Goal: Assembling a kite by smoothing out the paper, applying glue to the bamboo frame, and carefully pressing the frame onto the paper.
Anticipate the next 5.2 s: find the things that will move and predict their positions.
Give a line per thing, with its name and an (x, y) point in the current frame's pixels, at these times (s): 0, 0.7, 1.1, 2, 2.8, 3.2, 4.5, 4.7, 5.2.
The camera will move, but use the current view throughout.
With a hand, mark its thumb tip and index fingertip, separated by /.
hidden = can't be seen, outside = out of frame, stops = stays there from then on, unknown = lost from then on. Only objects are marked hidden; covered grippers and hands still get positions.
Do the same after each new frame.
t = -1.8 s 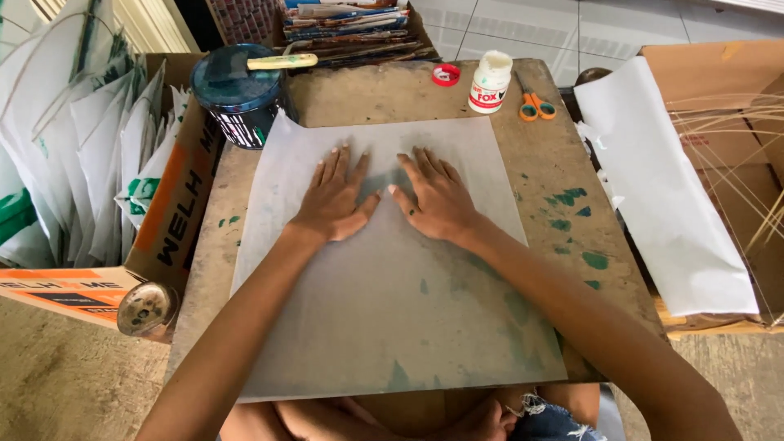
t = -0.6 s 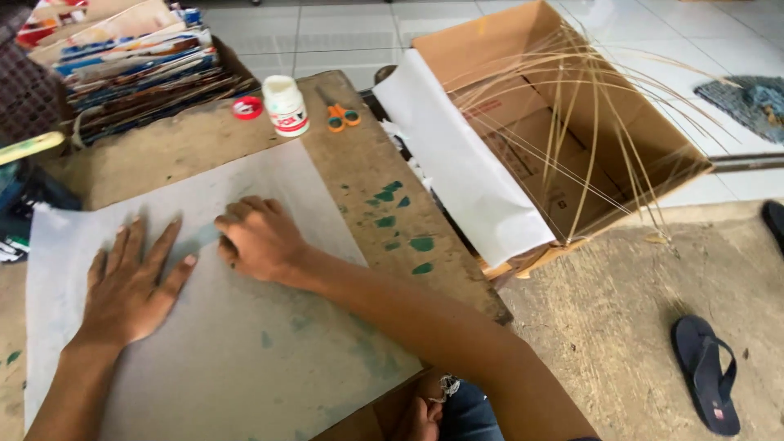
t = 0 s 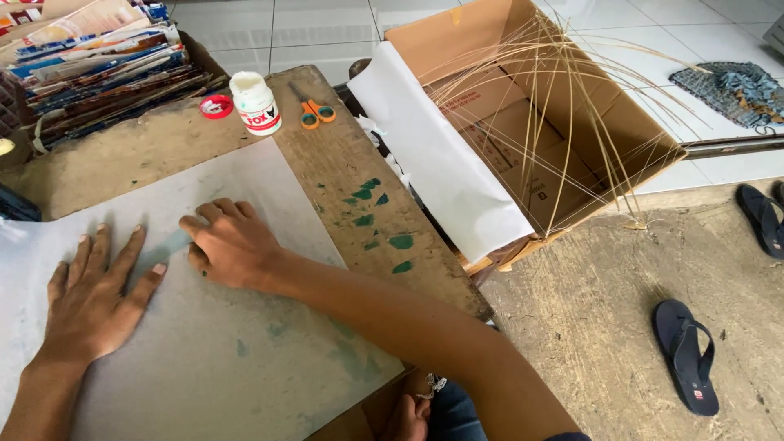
bamboo kite frame with string: hidden hidden hidden (576, 73) (565, 53) (560, 39) (542, 21) (530, 12) (569, 21)
left hand: (159, 266)/(141, 223) (212, 199)/(205, 170) (492, 105)/(495, 108) (586, 58)/(584, 50) (581, 37)/(584, 26) (572, 14)/(574, 2) (555, 15)/outside outside (511, 37)/(499, 33)
right hand: (201, 249)/(191, 226) (277, 159)/(267, 147) (526, 68)/(514, 47) (608, 71)/(608, 49) (586, 74)/(585, 67) (589, 82)/(583, 73) (582, 66)/(572, 70) (595, 64)/(584, 59) (712, 23)/outside

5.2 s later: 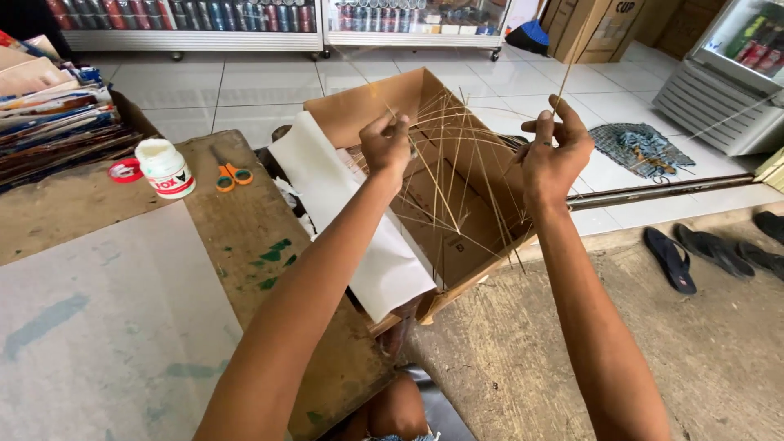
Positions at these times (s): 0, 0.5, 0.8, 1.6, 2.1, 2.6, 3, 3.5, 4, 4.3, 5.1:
bamboo kite frame with string: (447, 104) (437, 129) (423, 123) (415, 114) (193, 54) outside outside outside outside outside outside
left hand: (406, 114)/(398, 110) (441, 145)/(437, 150) (404, 121)/(402, 118) (398, 121)/(406, 127) outside outside outside outside outside outside outside
right hand: (549, 112)/(553, 94) (493, 156)/(490, 118) (503, 156)/(494, 120) (491, 133)/(477, 88) (273, 143)/(255, 109) outside outside outside outside outside outside

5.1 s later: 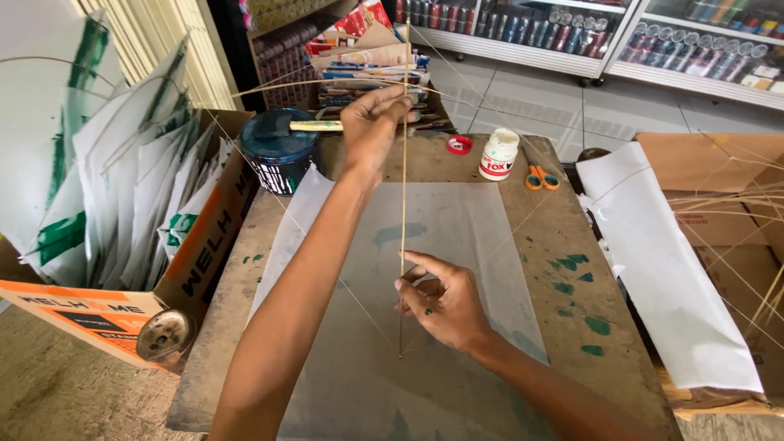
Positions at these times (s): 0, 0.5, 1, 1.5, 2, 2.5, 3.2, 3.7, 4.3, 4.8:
bamboo kite frame with string: (404, 178) (400, 187) (398, 198) (400, 203) (399, 198) (401, 202) (398, 194) (413, 139) (418, 121) (434, 124)
left hand: (407, 99)/(402, 87) (401, 108)/(399, 100) (404, 129)/(401, 118) (405, 135)/(401, 127) (402, 131)/(400, 120) (402, 135)/(401, 123) (402, 122)/(400, 111) (413, 46)/(409, 26) (423, 5)/outside outside
right hand: (399, 286)/(400, 254) (401, 281)/(400, 251) (396, 286)/(394, 261) (399, 284)/(395, 263) (400, 282)/(397, 262) (400, 283)/(395, 264) (401, 279)/(397, 256) (579, 209)/(593, 211) (619, 204)/(537, 177) (448, 219)/(419, 203)

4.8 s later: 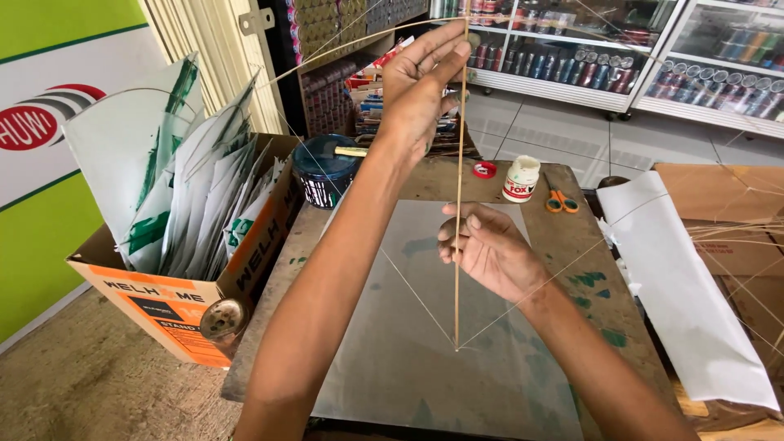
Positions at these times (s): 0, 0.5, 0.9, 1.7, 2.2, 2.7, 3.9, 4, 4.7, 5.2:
bamboo kite frame with string: (461, 147) (462, 133) (442, 159) (423, 261) (420, 259) stops
white FOX glue jar: (521, 179) (521, 179) (521, 179) (521, 179) (521, 179) (521, 179) (456, 207) (449, 219) stops
left hand: (469, 48)/(464, 24) (463, 27)/(463, 8) (445, 64)/(452, 47) (421, 208)/(421, 197) (416, 193)/(423, 193) (421, 203)/(421, 196) (423, 207)/(422, 198) (423, 206)/(422, 197) (421, 203)/(419, 190) (412, 191)/(418, 191)
right hand: (470, 225)/(446, 211) (467, 216)/(454, 197) (438, 233)/(432, 218) (421, 305)/(422, 294) (416, 301)/(419, 291) (431, 268)/(435, 260) (444, 219)/(479, 166) (439, 232)/(462, 178) (437, 239)/(449, 225) (440, 239)/(452, 229)

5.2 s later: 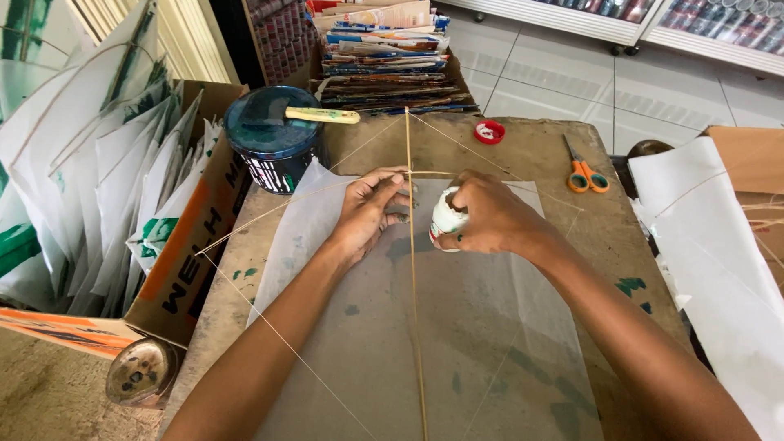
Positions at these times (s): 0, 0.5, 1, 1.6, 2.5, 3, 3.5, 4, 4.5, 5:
white FOX glue jar: (448, 218) (452, 218) (461, 216) (462, 216) (462, 215) (468, 218) stops
right hand: (440, 247)/(456, 230) (448, 240)/(475, 227) (458, 238)/(474, 219) (461, 244)/(477, 224) (457, 246)/(477, 228) (502, 214)/(486, 173) (441, 157)/(416, 142) (426, 130)/(404, 116) stops

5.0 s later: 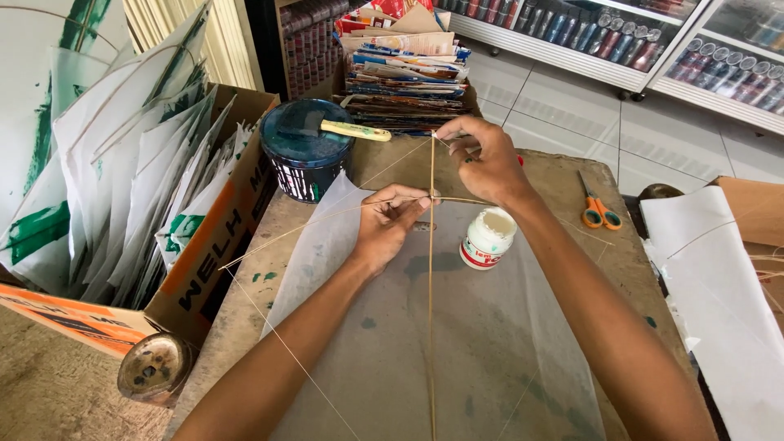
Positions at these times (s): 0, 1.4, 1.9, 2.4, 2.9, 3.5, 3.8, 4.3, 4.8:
right hand: (453, 151)/(436, 134) (452, 203)/(440, 164) (453, 203)/(439, 166) (453, 202)/(439, 171) stops

